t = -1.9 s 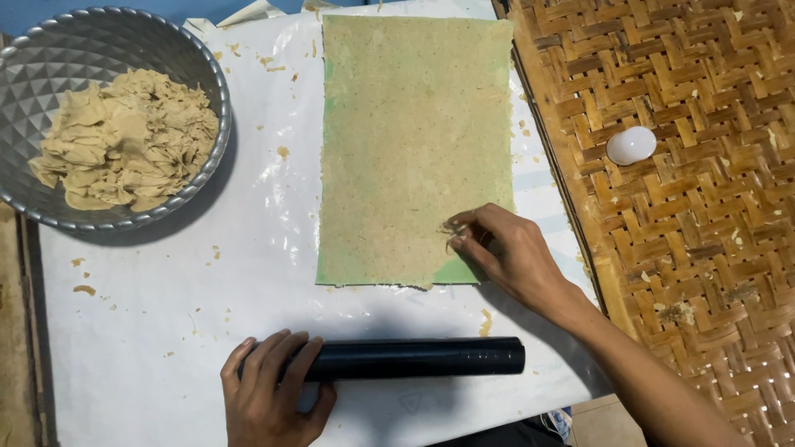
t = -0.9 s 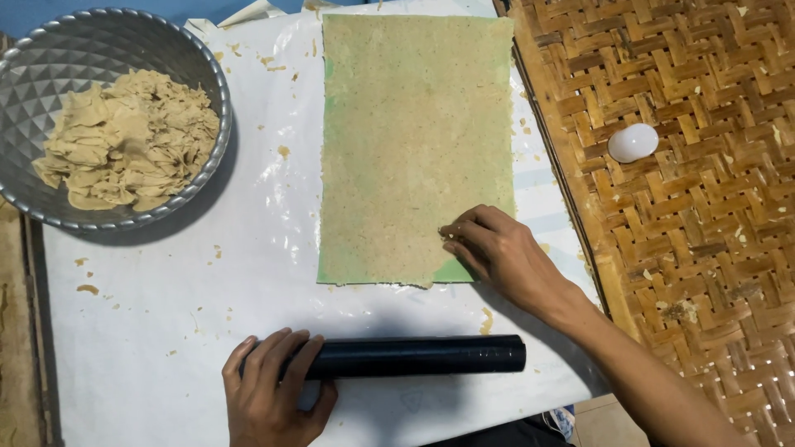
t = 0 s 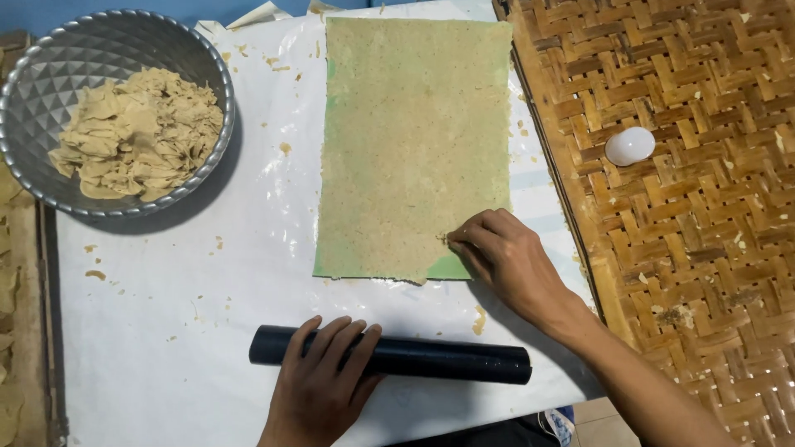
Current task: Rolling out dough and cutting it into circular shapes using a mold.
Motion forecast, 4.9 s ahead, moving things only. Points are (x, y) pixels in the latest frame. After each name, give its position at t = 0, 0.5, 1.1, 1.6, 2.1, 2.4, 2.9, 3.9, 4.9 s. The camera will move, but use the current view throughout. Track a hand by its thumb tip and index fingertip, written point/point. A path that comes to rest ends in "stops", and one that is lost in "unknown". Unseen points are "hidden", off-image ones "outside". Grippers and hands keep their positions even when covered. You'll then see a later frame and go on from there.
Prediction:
black rolling pin: (390, 355) (389, 357) (390, 355) (392, 325) (393, 227) (397, 231) (401, 273) (384, 326) (296, 182)
left hand: (383, 375)/(376, 329) (384, 372)/(374, 330) (385, 372)/(375, 332) (380, 342)/(371, 300) (387, 247)/(382, 206) (409, 232)/(381, 200) (410, 265)/(383, 212) (362, 304)/(375, 278) (275, 227)/(267, 215)
right hand: (455, 247)/(453, 240) (431, 290)/(418, 278) (459, 249)/(448, 238) (460, 250)/(450, 238) (462, 190)/(476, 210) (455, 197)/(460, 177) (461, 282)/(471, 227) (474, 332)/(468, 290) (124, 106)/(125, 97)

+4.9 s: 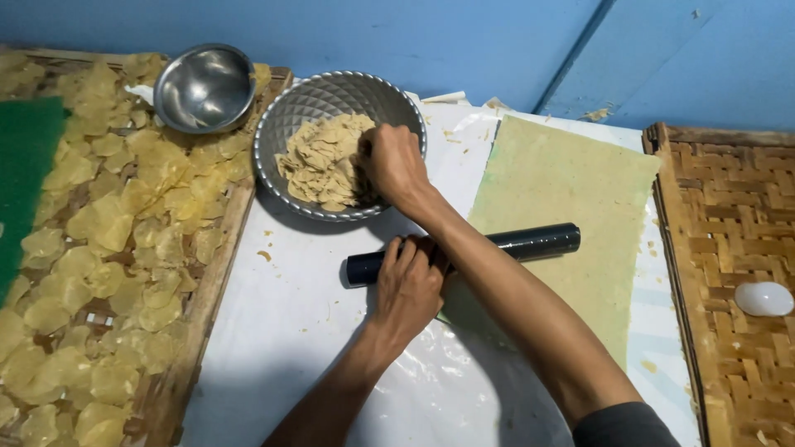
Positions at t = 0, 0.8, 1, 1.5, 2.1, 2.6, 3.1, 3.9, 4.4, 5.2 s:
black rolling pin: (463, 253) (465, 257) (466, 255) (463, 267) (469, 270) (466, 271) (467, 273) (550, 339) (542, 356) (527, 440)
pinch of dough: hidden hidden hidden (434, 170) (580, 360) (585, 366) (581, 370) (593, 372) stops
left hand: (431, 284)/(432, 272) (435, 287)/(439, 268) (432, 285)/(433, 276) (456, 284)/(453, 254) (470, 280)/(466, 252) (466, 284)/(465, 254) (466, 286)/(465, 257) (533, 353)/(546, 315) (567, 335)/(548, 291) outside/(523, 417)
right hand: (356, 160)/(358, 154) (356, 165)/(357, 157) (357, 152)/(358, 153) (447, 167)/(432, 166) (593, 377)/(581, 367) (609, 395)/(590, 369) (596, 380)/(587, 373) (647, 380)/(639, 370) (605, 353)/(622, 311) outside

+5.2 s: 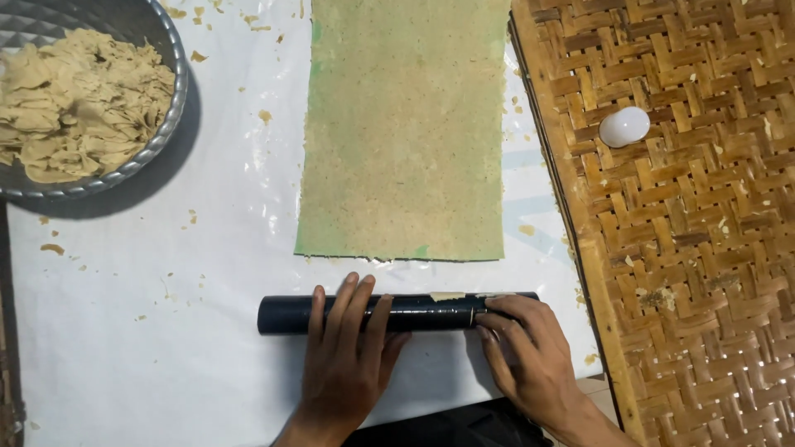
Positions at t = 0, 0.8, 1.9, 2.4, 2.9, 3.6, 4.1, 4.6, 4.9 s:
black rolling pin: (399, 313) (397, 322) (390, 241) (398, 271) (396, 336) (399, 326) (402, 319) (400, 219) (395, 238)
pinch of dough: (447, 297) (440, 298) hidden hidden (433, 342) (419, 337) (443, 237) hidden hidden
left hand: (408, 331)/(386, 295) (406, 345)/(397, 319) (407, 258)/(386, 218) (397, 302)/(379, 247) (384, 351)/(385, 322) (393, 347)/(385, 308) (393, 336)/(387, 297) (398, 236)/(389, 195) (407, 252)/(376, 191)
right hand: (483, 335)/(482, 317) (446, 297)/(440, 284) (446, 206)/(453, 197) (449, 289)/(470, 233) (517, 313)/(506, 289) (442, 368)/(416, 339) (447, 242)/(443, 233) (477, 191)/(477, 184) (465, 221)/(476, 169)

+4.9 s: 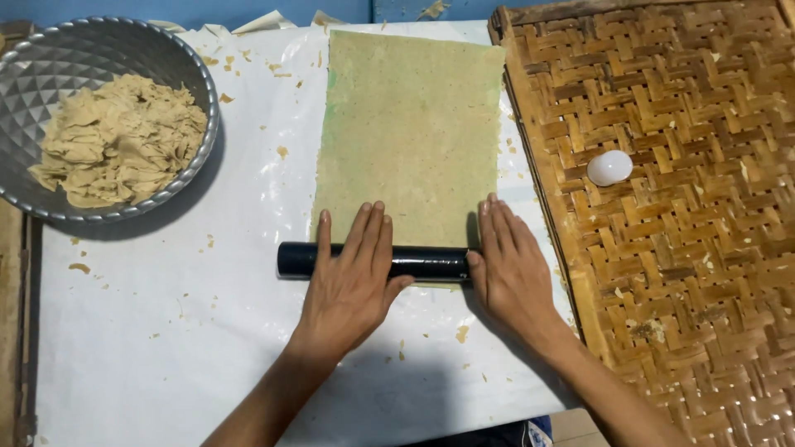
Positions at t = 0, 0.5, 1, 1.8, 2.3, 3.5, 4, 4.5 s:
black rolling pin: (405, 263) (399, 323) (289, 284) (252, 180) (258, 176) (226, 177) stops
white round mold: (610, 168) (610, 168) (610, 168) (610, 168) (610, 168) (339, 61) (347, 168) (339, 167)
left hand: (416, 277)/(388, 221) (400, 336)/(384, 292) (301, 303)/(262, 280) (274, 195)/(276, 174) (313, 206)/(291, 175) (300, 148)/(283, 120) (318, 176)/(336, 158) (319, 174)/(333, 160)
right hand: (469, 250)/(479, 204) (511, 323)/(488, 290) (453, 287)/(450, 260) (305, 195)/(284, 179) (247, 111)/(244, 53) (335, 74)/(353, 64) (356, 190)/(364, 156) (341, 184)/(358, 153)

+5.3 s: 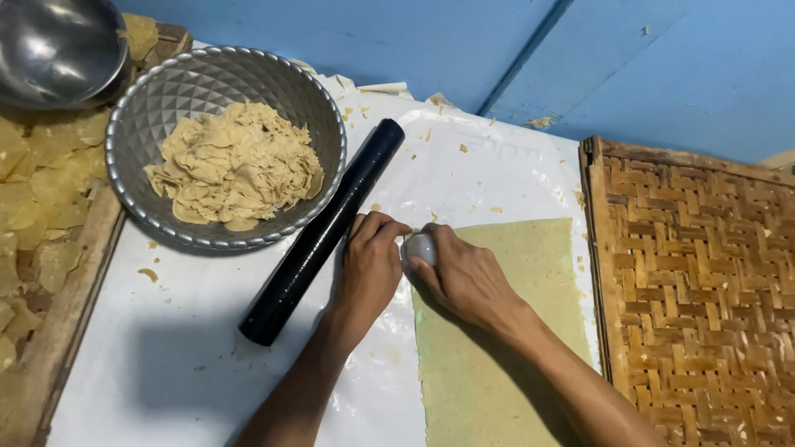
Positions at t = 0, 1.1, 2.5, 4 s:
white round mold: (421, 250) (448, 238) (479, 238) (510, 235)
right hand: (419, 259)/(429, 233) (440, 248)/(453, 227) (471, 249)/(478, 230) (500, 243)/(505, 226)

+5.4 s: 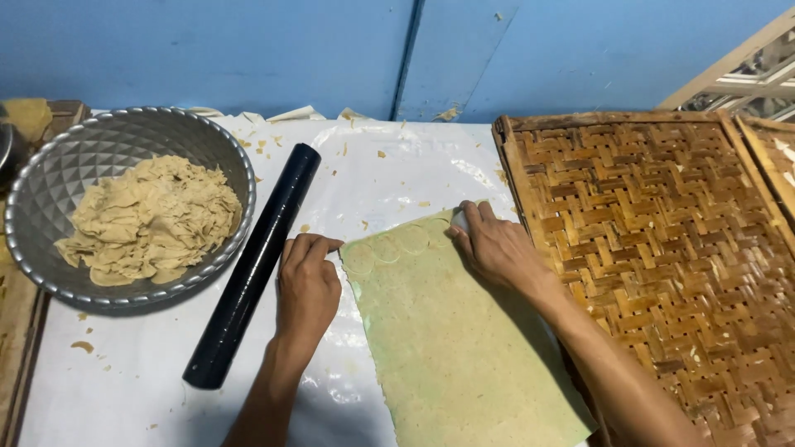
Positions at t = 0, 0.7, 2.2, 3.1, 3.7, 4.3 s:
white round mold: (463, 221) (487, 214) (365, 282) (397, 273) (394, 271) (432, 267)
right hand: (454, 232)/(461, 213) (480, 221)/(492, 209) (359, 297)/(374, 267) (394, 292)/(395, 260) (387, 289)/(392, 262) (428, 282)/(430, 253)

